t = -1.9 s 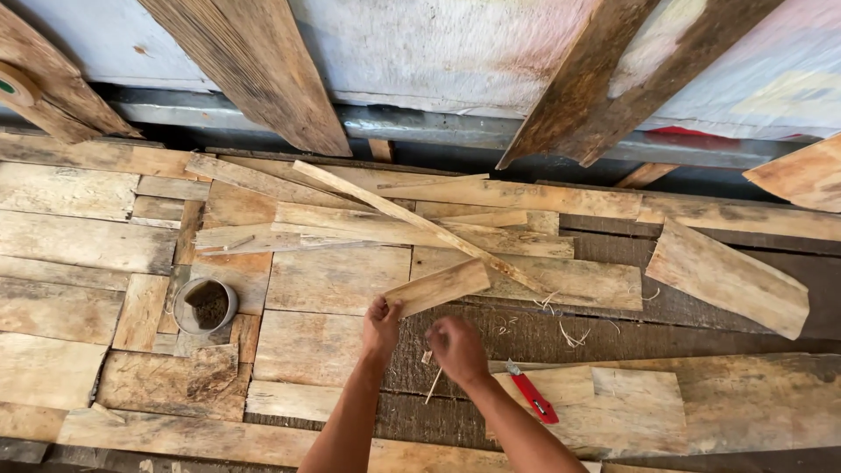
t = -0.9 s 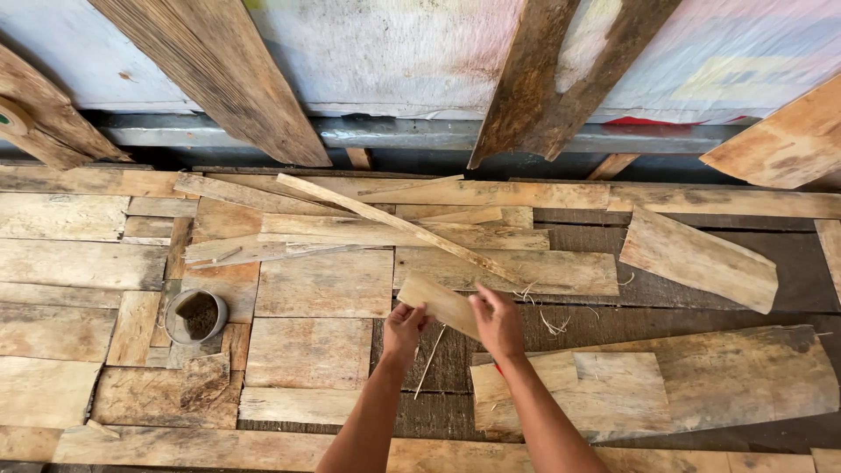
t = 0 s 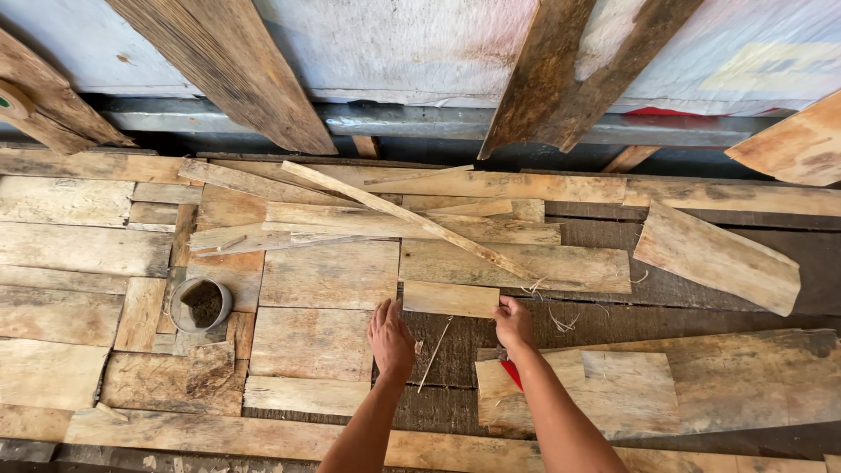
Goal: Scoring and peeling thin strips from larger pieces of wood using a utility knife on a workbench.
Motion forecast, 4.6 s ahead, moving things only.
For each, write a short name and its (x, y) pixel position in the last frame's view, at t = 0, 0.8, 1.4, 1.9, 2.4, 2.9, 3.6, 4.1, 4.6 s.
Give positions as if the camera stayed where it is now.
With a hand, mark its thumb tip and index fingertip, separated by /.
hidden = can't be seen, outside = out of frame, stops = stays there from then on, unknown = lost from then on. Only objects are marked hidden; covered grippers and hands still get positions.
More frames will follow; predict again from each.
thin wood sliver and shavings: (435, 353) (435, 353) (435, 353) (435, 353) (435, 353) (435, 353) (437, 358) (443, 359) (567, 329)
left hand: (399, 318)/(397, 301) (401, 321)/(401, 304) (394, 327)/(394, 301) (398, 325)/(395, 299) (399, 325)/(394, 297) (398, 324)/(394, 297) (418, 348)/(415, 339) (402, 321)/(402, 320) (507, 327)/(509, 323)
right hand: (495, 308)/(495, 300) (492, 309)/(492, 304) (489, 306)/(495, 299) (490, 306)/(495, 301) (490, 303)/(493, 298) (487, 306)/(491, 295) (444, 358)/(437, 355) (442, 346)/(441, 349) (516, 322)/(512, 323)

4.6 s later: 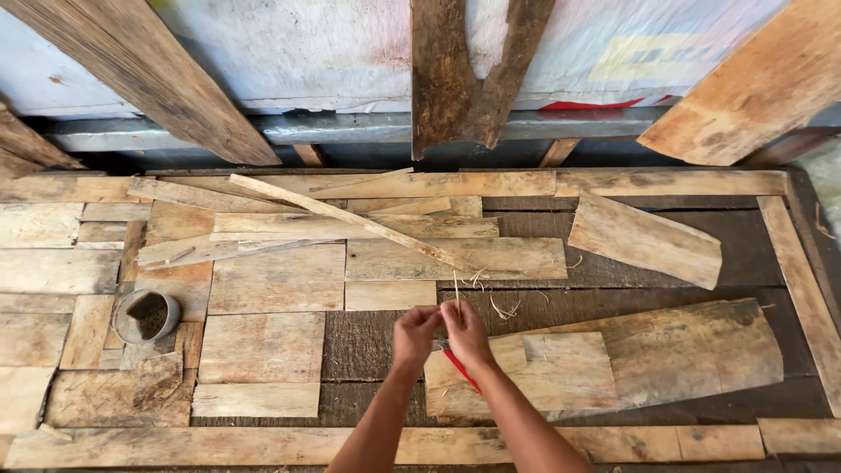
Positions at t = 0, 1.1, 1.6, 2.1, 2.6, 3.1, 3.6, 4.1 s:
thin wood sliver and shavings: (456, 296) (489, 258) (497, 268) (494, 287) (491, 298) (505, 269) (538, 270) (576, 254)
left hand: (440, 313)/(442, 310) (450, 253)/(446, 266) (451, 270)/(452, 271) (452, 270)/(449, 261) (456, 271)/(457, 267) (471, 283)/(470, 285) (498, 291)/(497, 282) (510, 288)/(508, 287)
right hand: (445, 306)/(443, 308) (486, 267)/(492, 262) (500, 273)/(505, 267) (486, 300)/(500, 287) (486, 322)/(497, 290) (508, 271)/(512, 271) (519, 285)/(538, 282) (573, 262)/(574, 261)

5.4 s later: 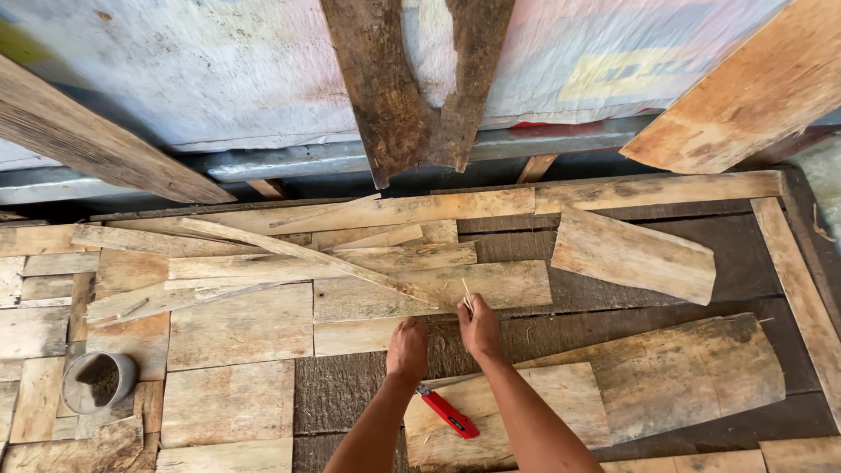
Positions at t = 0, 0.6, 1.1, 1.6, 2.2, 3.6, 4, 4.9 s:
small rectangular veneer piece: (460, 395) (460, 395) (460, 395) (460, 395) (441, 404) (400, 375) (389, 373) (459, 338)
red utility knife: (448, 413) (448, 413) (448, 413) (448, 413) (450, 386) (469, 356) (453, 356) (528, 336)
thin wood sliver and shavings: (468, 298) (471, 250) (453, 185) hidden hidden hidden hidden hidden
left hand: (423, 334)/(424, 333) (461, 259)/(462, 245) (428, 191)/(426, 181) (401, 237)/(404, 231) (399, 376)/(398, 375) (345, 381)/(343, 372) (331, 384)/(330, 374) (410, 364)/(408, 347)
right hand: (458, 305)/(465, 306) (467, 250)/(450, 258) (497, 177)/(477, 186) (474, 227)/(464, 225) (444, 405)/(454, 392) (455, 372)/(466, 363) (437, 371)/(451, 362) (511, 342)/(525, 335)

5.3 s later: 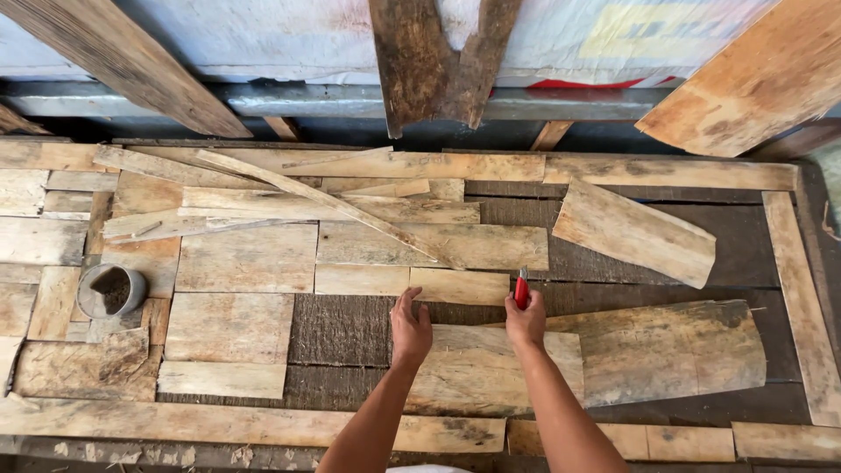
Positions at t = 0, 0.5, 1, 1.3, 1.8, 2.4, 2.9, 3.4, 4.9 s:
red utility knife: (522, 292) (523, 290) (508, 278) (454, 255) (438, 228) (455, 215) (471, 242) (474, 294) (258, 306)
long narrow wood strip: (326, 198) (326, 198) (326, 198) (326, 198) (319, 185) (339, 163) (360, 178) stops
long wide veneer strip: (322, 209) (322, 209) (322, 209) (322, 209) (322, 209) (328, 199) (317, 220) (327, 287) (298, 303)
left hand: (421, 308)/(418, 290) (426, 309)/(422, 291) (427, 293)/(420, 278) (418, 272)/(413, 259) (408, 252)/(406, 242) (373, 213)/(375, 218) (364, 232)/(363, 234) (362, 295)/(362, 297) (229, 311)/(217, 295)
right hand: (507, 294)/(520, 293) (510, 292)/(522, 289) (498, 281)/(512, 275) (445, 265)/(459, 251) (437, 240)/(442, 226) (445, 222)/(458, 215) (458, 246)/(471, 242) (462, 295)/(472, 289) (264, 314)/(271, 295)

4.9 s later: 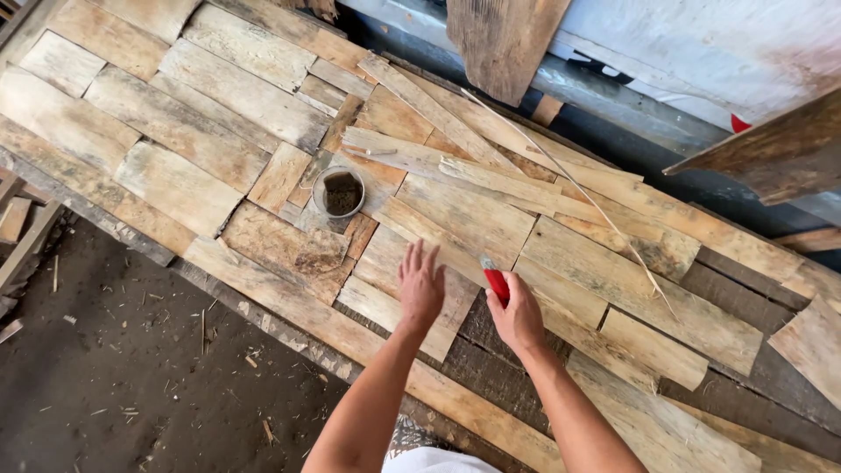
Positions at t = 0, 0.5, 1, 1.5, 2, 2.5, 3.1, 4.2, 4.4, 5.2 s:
red utility knife: (495, 282) (465, 267) (452, 267) (450, 265) (449, 267) (458, 273) (459, 275) (470, 285) stops
long wide veneer strip: (526, 297) (513, 288) (509, 286) (509, 290) (509, 291) (513, 291) (514, 297) (513, 294) stops
left hand: (442, 265)/(436, 245) (430, 258)/(411, 229) (431, 261)/(411, 230) (429, 261)/(410, 229) (430, 261)/(411, 231) (430, 263)/(411, 233) (439, 268)/(432, 239) (437, 270)/(432, 241) stops
right hand: (487, 289)/(498, 274) (463, 275)/(469, 256) (460, 273)/(454, 258) (455, 276)/(452, 257) (457, 279)/(453, 260) (468, 285)/(461, 267) (468, 285)/(461, 270) (478, 293)/(471, 278) (481, 295)/(475, 282) (484, 299)/(477, 284)

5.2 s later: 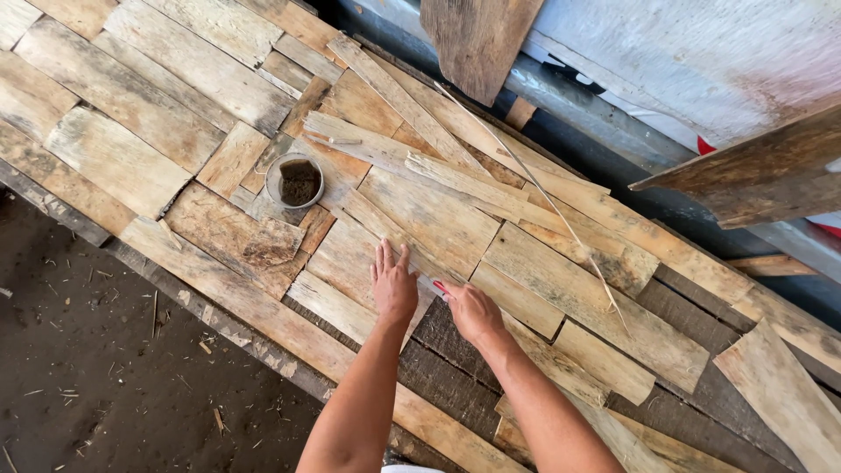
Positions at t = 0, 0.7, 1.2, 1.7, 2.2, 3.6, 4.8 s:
red utility knife: (442, 288) (457, 301) (470, 311) (467, 309) (487, 327) (524, 352) (545, 376)
long wide veneer strip: (473, 292) (469, 295) (468, 294) (470, 293) (473, 302) (479, 297) (480, 312)
left hand: (418, 274)/(404, 243) (416, 275)/(403, 243) (416, 274)/(403, 243) (449, 292)/(432, 260) (450, 295)/(434, 259) (466, 303)/(447, 308) (478, 322)/(478, 335)
right hand: (449, 299)/(443, 283) (462, 313)/(458, 296) (477, 324)/(470, 303) (474, 323)/(470, 304) (497, 342)/(490, 321) (529, 363)/(529, 345) (546, 388)/(547, 371)

